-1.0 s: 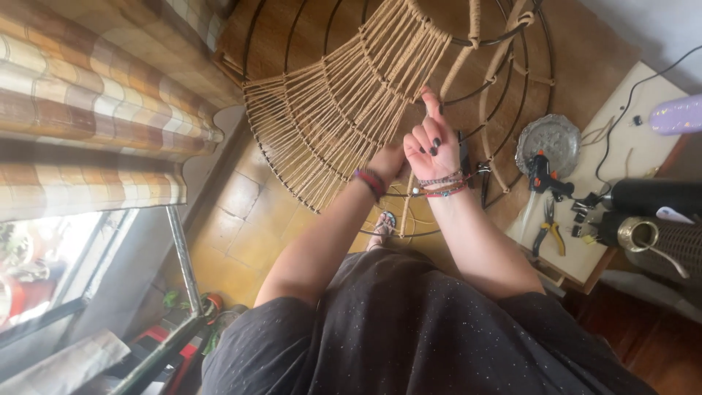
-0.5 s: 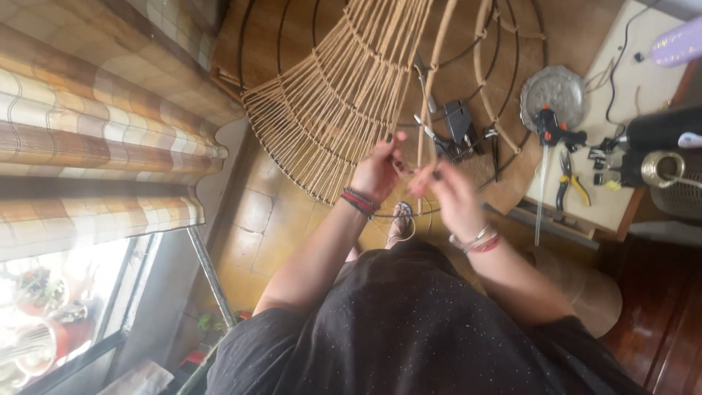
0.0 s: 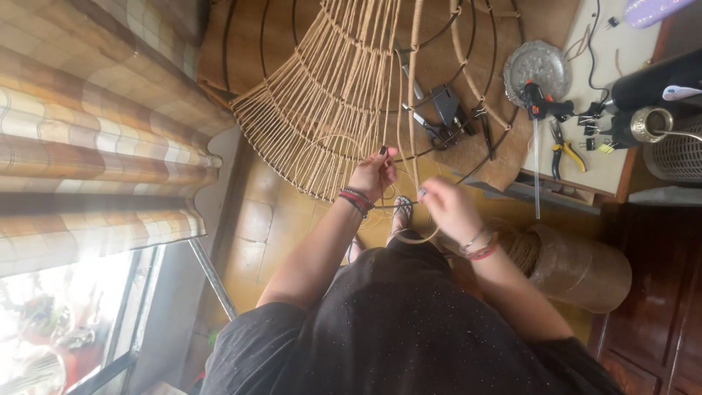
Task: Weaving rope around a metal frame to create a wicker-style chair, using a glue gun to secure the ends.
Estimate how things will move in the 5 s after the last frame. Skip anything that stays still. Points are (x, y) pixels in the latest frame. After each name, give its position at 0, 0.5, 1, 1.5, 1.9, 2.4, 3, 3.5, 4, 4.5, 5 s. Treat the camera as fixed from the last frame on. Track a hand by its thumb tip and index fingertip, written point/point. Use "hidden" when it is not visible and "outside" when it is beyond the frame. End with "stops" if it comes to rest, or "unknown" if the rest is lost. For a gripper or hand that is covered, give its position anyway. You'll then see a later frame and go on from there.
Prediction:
tan weaving cord: (401, 176) (393, 152) (407, 113) (389, 158) (391, 113) (403, 154) (403, 122) (400, 158) (399, 137) (409, 174) (427, 139)
left hand: (385, 148)/(395, 149) (394, 150)/(383, 170) (382, 142)/(388, 154) (382, 143)/(390, 157) (382, 142)/(386, 161) (383, 145)/(401, 155) (387, 148)/(389, 167) (378, 153)/(385, 141) (394, 153)/(396, 175) (399, 151)/(407, 168) (396, 155)/(396, 162)
right hand: (427, 191)/(423, 189) (401, 148)/(394, 133) (454, 73)/(446, 79) (398, 159)/(392, 160) (397, 56)/(393, 65) (410, 184)/(405, 184) (426, 47)/(419, 58) (407, 176)/(403, 179) (416, 107)/(406, 102) (414, 186)/(410, 191) (460, 95)/(459, 114)

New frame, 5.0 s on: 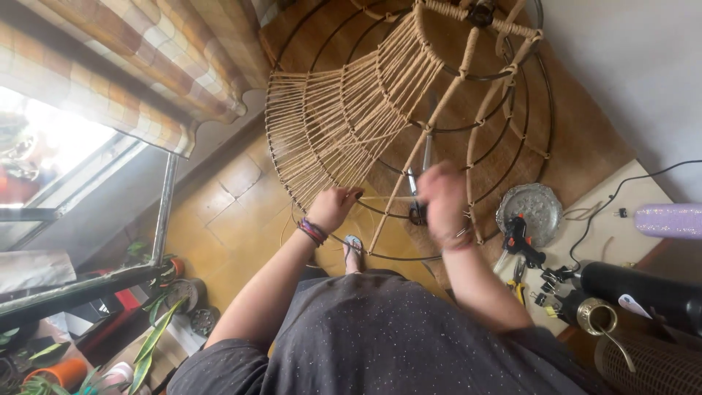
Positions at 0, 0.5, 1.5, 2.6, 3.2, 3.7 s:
tan weaving cord: (386, 197) (393, 192) (386, 193) (378, 172) (390, 175) (370, 220)
left hand: (357, 194)/(355, 200) (362, 205)/(354, 215) (367, 176)/(373, 189) (373, 171)/(381, 185) (383, 180)/(385, 184) (352, 201)/(368, 199)
right hand: (428, 179)/(419, 194) (443, 157)/(442, 156) (419, 184)/(424, 181) (379, 174)/(381, 162) (391, 170)/(396, 163) (364, 233)/(367, 225)

